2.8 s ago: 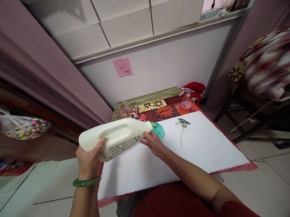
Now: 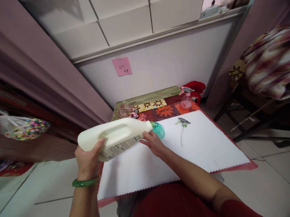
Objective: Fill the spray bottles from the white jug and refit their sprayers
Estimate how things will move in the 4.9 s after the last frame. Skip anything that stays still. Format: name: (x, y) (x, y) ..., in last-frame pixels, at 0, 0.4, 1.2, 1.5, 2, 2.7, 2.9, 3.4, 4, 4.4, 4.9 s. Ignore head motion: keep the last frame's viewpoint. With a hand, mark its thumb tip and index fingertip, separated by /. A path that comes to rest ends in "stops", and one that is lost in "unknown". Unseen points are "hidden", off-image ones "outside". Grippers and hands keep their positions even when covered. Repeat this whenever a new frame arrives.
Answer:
grey and green sprayer head with tube: (184, 122) (184, 122) (184, 122) (184, 122) (184, 122) (183, 123) (184, 122) (184, 120) (177, 91) (162, 103) (156, 120)
left hand: (104, 137)/(95, 135) (104, 137)/(95, 135) (105, 148)/(98, 146) (111, 145)/(108, 143) (108, 147)/(103, 147) (142, 142)/(143, 143) (143, 136)/(147, 136) (165, 135)/(152, 126) stops
right hand: (143, 131)/(142, 130) (143, 131)/(143, 130) (125, 132)/(128, 121) (115, 132)/(118, 117) (122, 137)/(127, 142) (183, 125)/(185, 129) (183, 121)/(187, 128) (182, 122)/(186, 127) (169, 97)/(171, 99) (157, 107)/(159, 107) (154, 124)/(154, 123)

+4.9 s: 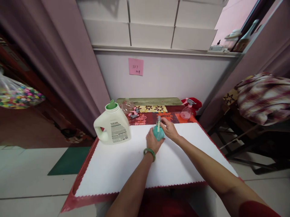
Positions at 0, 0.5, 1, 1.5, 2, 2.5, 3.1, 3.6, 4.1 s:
teal spray bottle: (159, 133) (158, 132) (160, 135) (156, 138) (157, 139) (157, 140) (159, 140) stops
grey and green sprayer head with tube: (159, 122) (162, 122) (165, 118) (166, 123) (169, 123) (171, 124) (171, 125) (171, 124) hidden
left hand: (164, 138)/(155, 127) (164, 138)/(154, 127) (163, 140)/(155, 132) (149, 135)/(158, 135) (149, 135)/(161, 137) (149, 135)/(161, 137) (152, 136)/(159, 136) (156, 138)/(159, 135) (152, 136)/(160, 136)
right hand: (159, 122)/(158, 122) (162, 124)/(159, 125) (162, 120)/(164, 124) (163, 124)/(159, 123) (167, 123)/(163, 123) (169, 125)/(164, 124) (168, 126)/(165, 126) (167, 125)/(168, 125) unknown

